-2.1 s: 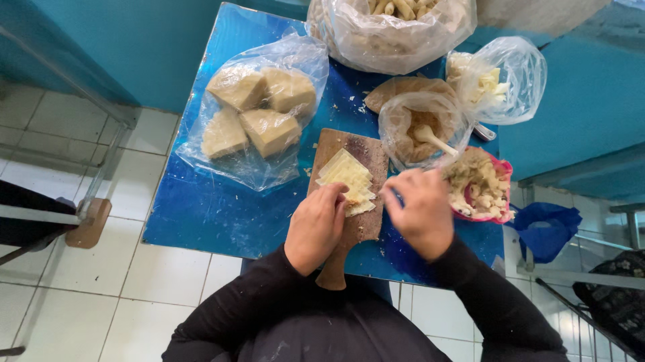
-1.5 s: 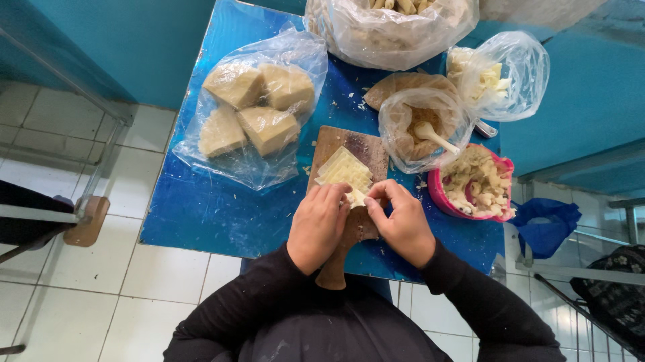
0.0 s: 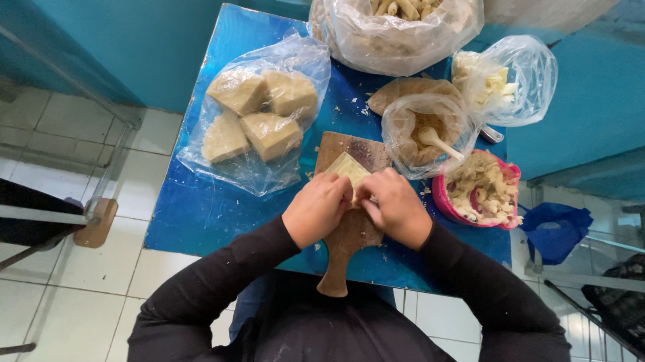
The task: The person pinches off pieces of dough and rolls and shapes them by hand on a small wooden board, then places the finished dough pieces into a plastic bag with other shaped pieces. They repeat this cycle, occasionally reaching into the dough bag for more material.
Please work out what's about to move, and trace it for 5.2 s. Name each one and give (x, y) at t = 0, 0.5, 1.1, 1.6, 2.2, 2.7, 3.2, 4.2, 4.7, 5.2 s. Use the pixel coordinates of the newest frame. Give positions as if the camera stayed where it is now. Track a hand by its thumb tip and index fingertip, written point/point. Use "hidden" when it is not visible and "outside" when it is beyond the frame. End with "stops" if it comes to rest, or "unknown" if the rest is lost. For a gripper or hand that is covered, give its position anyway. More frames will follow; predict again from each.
white plastic spoon: (439, 144) (439, 144) (439, 144) (439, 144) (439, 144) (439, 144) (440, 146) (426, 141) (432, 129) (438, 139)
left hand: (345, 203)/(343, 197) (345, 210)/(343, 206) (344, 209)/(344, 204) (341, 204)/(340, 200) (335, 191)/(330, 185) (345, 189)/(335, 189) (343, 193)/(332, 192) (371, 102)/(372, 85) (384, 82)/(389, 79) (380, 88)/(386, 76)
right hand: (361, 203)/(362, 198) (360, 206)/(361, 201) (360, 208)/(357, 201) (360, 202)/(353, 193) (350, 185)/(350, 176) outside (453, 164)/(457, 147) (425, 155)/(420, 146) (435, 136)/(436, 131) (447, 129)/(445, 128)

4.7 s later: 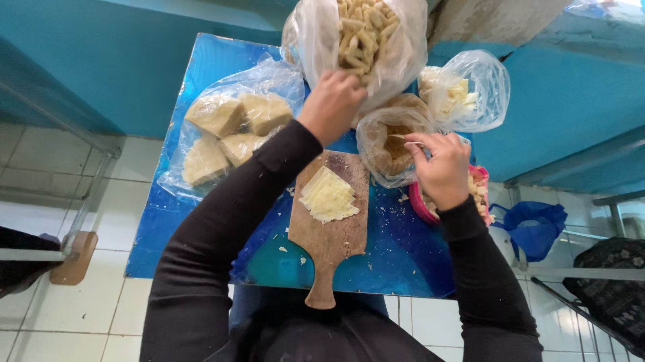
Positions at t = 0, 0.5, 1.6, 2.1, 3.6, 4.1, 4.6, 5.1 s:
white plastic spoon: (405, 139) (412, 148) (426, 144) (373, 186) (398, 164) stops
left hand: (357, 98)/(361, 95) (353, 104)/(358, 92) (323, 213)/(315, 209) (327, 209)/(320, 206) (334, 212)/(337, 201) (332, 216)/(340, 202) (330, 222)/(336, 215) (339, 227)/(332, 216)
right hand: (408, 146)/(409, 141) (420, 138)/(418, 137) (446, 134)/(439, 136) (395, 175)/(386, 177) (358, 216)/(360, 209) (358, 212)/(359, 202) (347, 217)/(347, 207) (349, 216)/(345, 208)

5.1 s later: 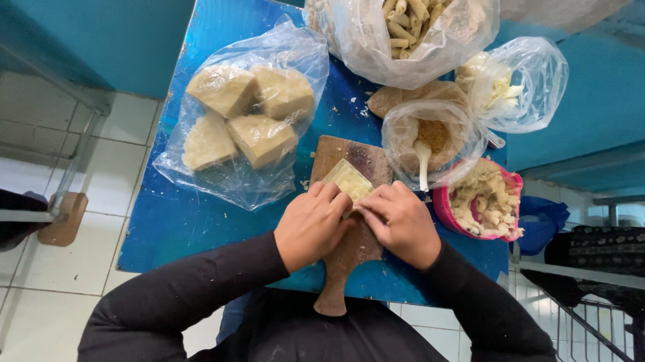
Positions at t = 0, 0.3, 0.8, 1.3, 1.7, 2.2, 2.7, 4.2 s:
thin yellow dough wrapper: (351, 186) (350, 184) (350, 182) (350, 182) (350, 179) (347, 182) (347, 170) hidden
white plastic spoon: (423, 163) (423, 163) (423, 163) (423, 163) (423, 163) (423, 163) (423, 163) (441, 123)
left hand: (350, 223)/(344, 211) (346, 208)/(343, 205) (341, 211)/(344, 200) (346, 201)/(341, 198) (341, 200)/(345, 196) (337, 197)/(339, 189) (337, 185)/(339, 172) (337, 187)/(329, 183)
right hand: (362, 213)/(359, 204) (359, 204)/(363, 202) (361, 211)/(357, 200) (360, 198)/(362, 193) (363, 203)/(357, 195) (362, 196)/(358, 188) (365, 192)/(353, 177) (443, 132)/(443, 122)

